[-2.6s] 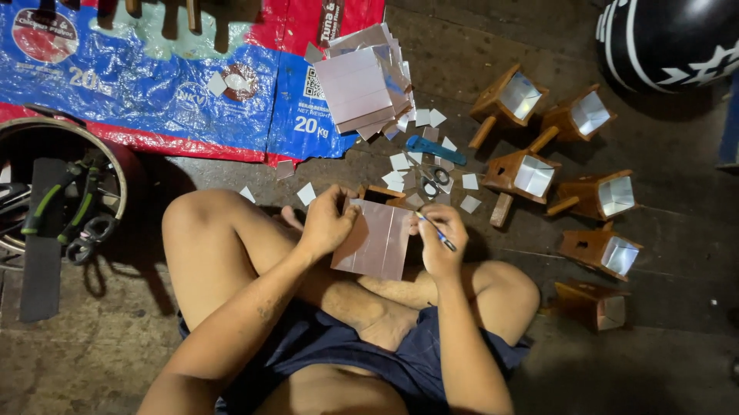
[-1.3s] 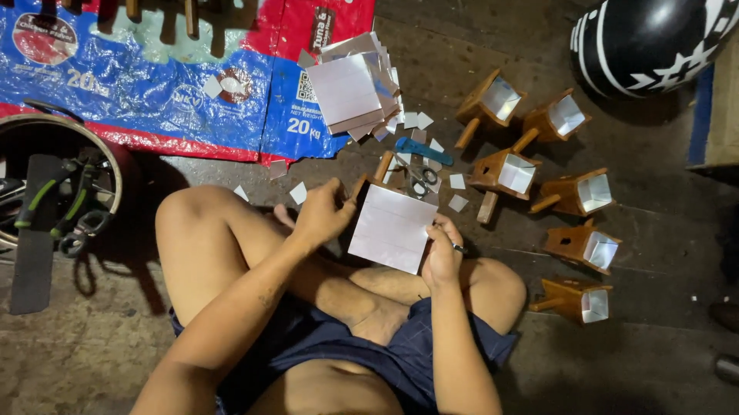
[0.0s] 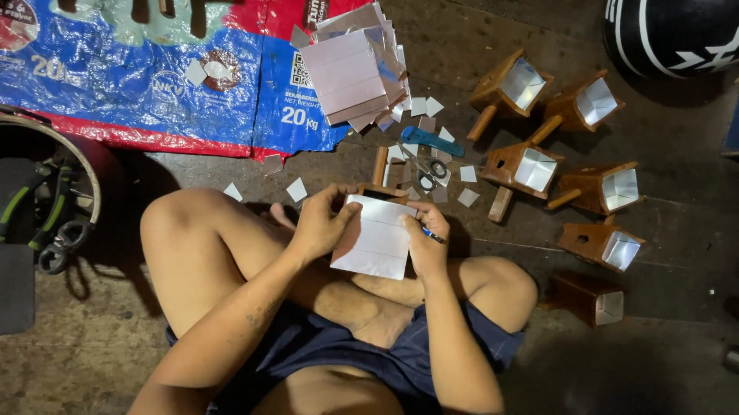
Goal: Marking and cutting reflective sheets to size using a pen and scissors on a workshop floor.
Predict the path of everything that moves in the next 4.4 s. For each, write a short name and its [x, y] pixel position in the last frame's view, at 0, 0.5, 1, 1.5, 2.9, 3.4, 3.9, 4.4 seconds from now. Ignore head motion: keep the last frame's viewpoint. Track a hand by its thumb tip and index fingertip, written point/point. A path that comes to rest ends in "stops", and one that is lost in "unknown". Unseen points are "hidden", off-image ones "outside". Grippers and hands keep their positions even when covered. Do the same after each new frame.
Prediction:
blue pen: [430, 233] [429, 232] [430, 232] [430, 232] [455, 235] [385, 213] stops
right hand: [402, 219]/[406, 204] [401, 218]/[405, 204] [402, 216]/[406, 206] [399, 217]/[404, 208] [443, 213]/[449, 208] [366, 207]/[375, 209] stops

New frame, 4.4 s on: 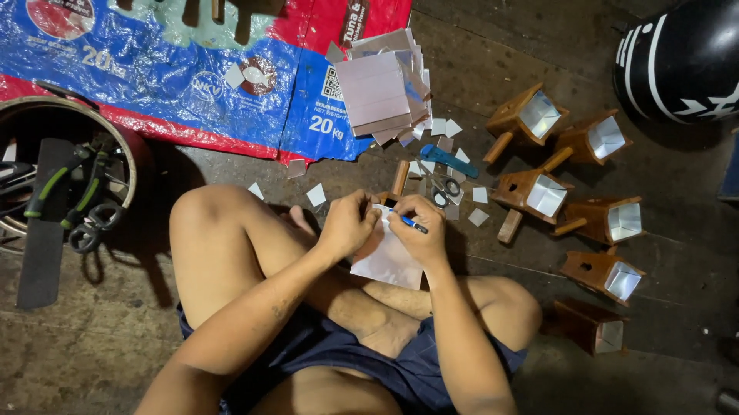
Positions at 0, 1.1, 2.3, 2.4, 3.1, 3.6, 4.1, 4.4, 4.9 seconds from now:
square reflective sheet: [388, 248] [393, 246] [392, 244] [391, 245] [390, 244] [395, 236] [414, 239] [411, 256] [410, 257]
blue pen: [409, 221] [447, 238] [446, 233] [443, 234] [444, 232] [464, 275] [466, 291] [476, 296] [475, 288]
right hand: [392, 214]/[400, 218] [427, 226]/[437, 232] [424, 222]/[433, 226] [423, 222]/[432, 226] [424, 223]/[433, 226] [449, 258]/[452, 250] [445, 264]/[454, 252] [453, 267]/[459, 263] [454, 257]/[459, 257]

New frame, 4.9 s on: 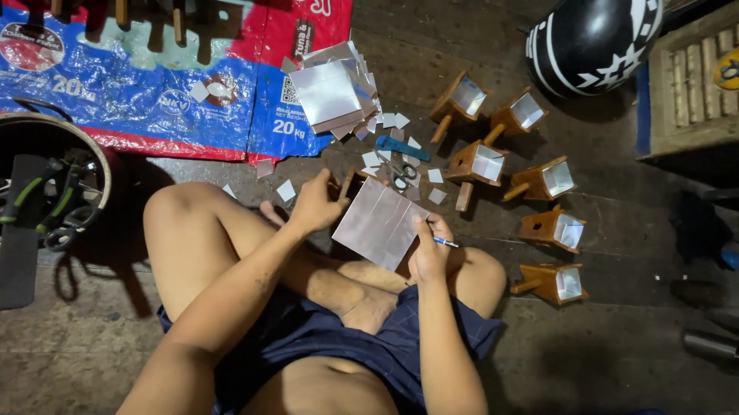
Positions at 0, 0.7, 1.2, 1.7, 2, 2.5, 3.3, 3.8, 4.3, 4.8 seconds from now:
square reflective sheet: [380, 224] [377, 223] [366, 223] stops
blue pen: [441, 241] [438, 230] [424, 223] [414, 218] [414, 211] [414, 208] [415, 211] stops
unlined wooden box with peg: [356, 187] [373, 185] stops
left hand: [345, 203]/[335, 189] [343, 202]/[346, 171] [344, 196]/[347, 181] [350, 196]/[345, 188] [348, 190]/[346, 182] [349, 188]/[346, 179] [348, 194]/[347, 184] stops
right hand: [419, 217]/[422, 216] [419, 208]/[418, 209] [399, 209]/[404, 208] [395, 206]/[394, 198] [394, 201]/[394, 193] [395, 198]/[394, 190] [391, 201]/[391, 192] stops

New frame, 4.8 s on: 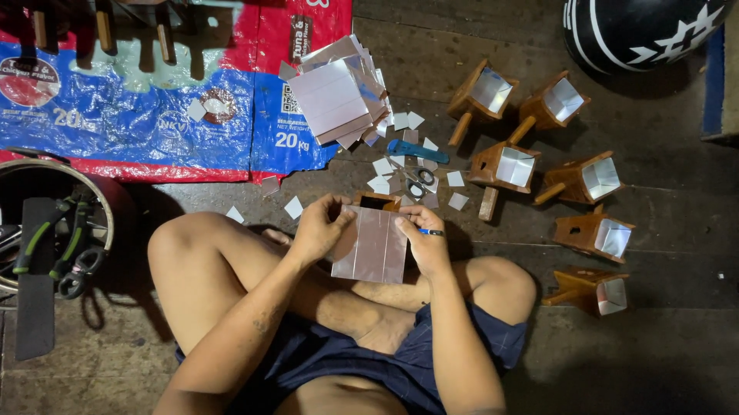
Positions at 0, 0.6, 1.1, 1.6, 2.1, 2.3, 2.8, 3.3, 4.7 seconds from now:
blue pen: [427, 232] [429, 232] [430, 233] [430, 231] [428, 232] [428, 231] [394, 221] [381, 214] [413, 225]
right hand: [396, 220]/[398, 210] [399, 221]/[400, 212] [399, 221]/[400, 213] [398, 220]/[400, 213] [395, 220]/[398, 214] [396, 220]/[401, 209] [374, 212]/[382, 211] [364, 208]/[372, 209] [390, 216]/[401, 219]

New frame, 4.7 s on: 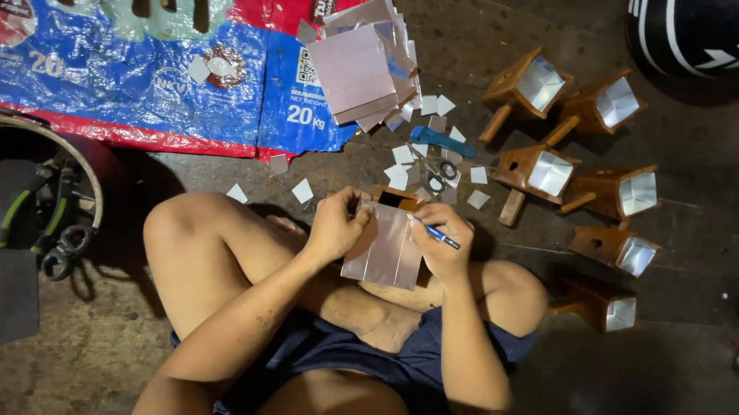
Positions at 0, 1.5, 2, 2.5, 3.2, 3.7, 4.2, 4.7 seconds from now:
square reflective sheet: [383, 244] [386, 244] [384, 245] [378, 175] [393, 223] [430, 276] [475, 335] [483, 338]
blue pen: [436, 234] [442, 231] [475, 239] [421, 262] [421, 262] [421, 262] hidden hidden
black-handled scissors: [438, 173] [438, 173] [438, 173] [438, 173] [442, 239] [446, 310] [435, 406] outside
left hand: [369, 212]/[367, 204] [370, 212]/[369, 203] [367, 212]/[365, 204] [340, 195]/[330, 182] [363, 282]/[345, 223] [394, 341]/[384, 275] [419, 383]/[434, 325] [427, 382]/[440, 324]
right hand: [412, 221]/[423, 226] [420, 219]/[428, 226] [455, 219]/[465, 227] [445, 210]/[444, 198] [422, 187]/[429, 170] [452, 318]/[457, 305] outside/[416, 337] outside/[414, 371]

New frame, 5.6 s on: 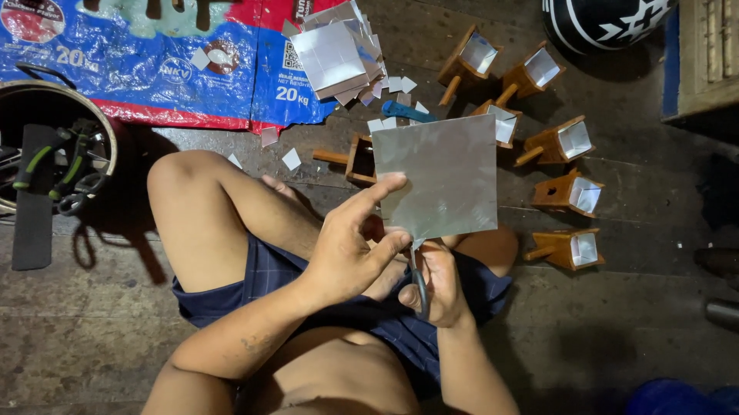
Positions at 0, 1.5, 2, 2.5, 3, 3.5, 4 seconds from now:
square reflective sheet: [435, 176] [428, 171] [425, 169] [425, 171] [402, 154] [407, 154] [409, 152]
black-handled scissors: [419, 280] [413, 266] [409, 262] [409, 263] [409, 254] stops
left hand: [403, 234]/[403, 175] [402, 231]/[396, 176] [401, 234]/[392, 176] [386, 203]/[391, 174] [389, 216]/[394, 200] [402, 212]/[392, 188] [404, 216]/[394, 193]
right hand: [386, 299]/[378, 253] [382, 293]/[389, 248] [372, 283]/[382, 247] [377, 288]/[391, 255] [376, 282]/[385, 251] [386, 277]/[389, 246] [385, 279]/[385, 248]

